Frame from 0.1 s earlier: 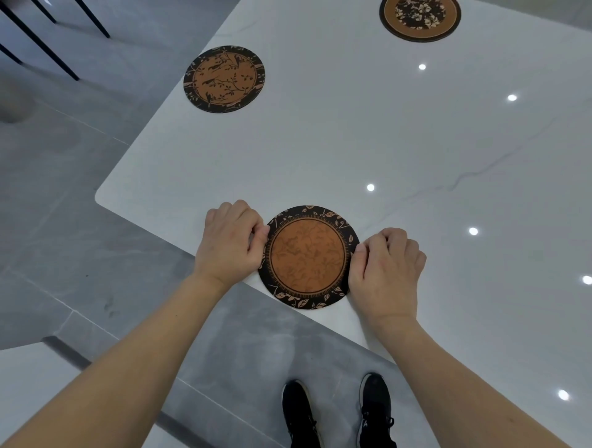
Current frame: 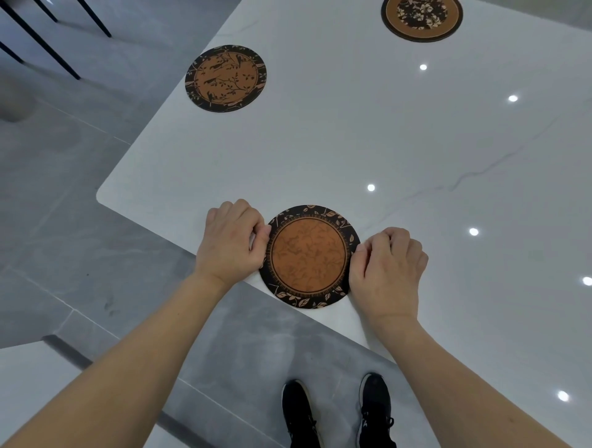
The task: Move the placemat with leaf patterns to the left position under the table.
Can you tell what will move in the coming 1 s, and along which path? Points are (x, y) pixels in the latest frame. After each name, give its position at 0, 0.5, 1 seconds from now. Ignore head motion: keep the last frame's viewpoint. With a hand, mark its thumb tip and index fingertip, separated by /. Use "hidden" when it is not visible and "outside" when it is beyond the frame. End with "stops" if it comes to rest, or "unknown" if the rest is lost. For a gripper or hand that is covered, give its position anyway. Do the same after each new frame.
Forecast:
left hand: (263, 225)/(255, 233) (265, 226)/(261, 209) (265, 226)/(262, 209)
right hand: (370, 250)/(374, 256) (365, 245)/(375, 218) (364, 246)/(374, 219)

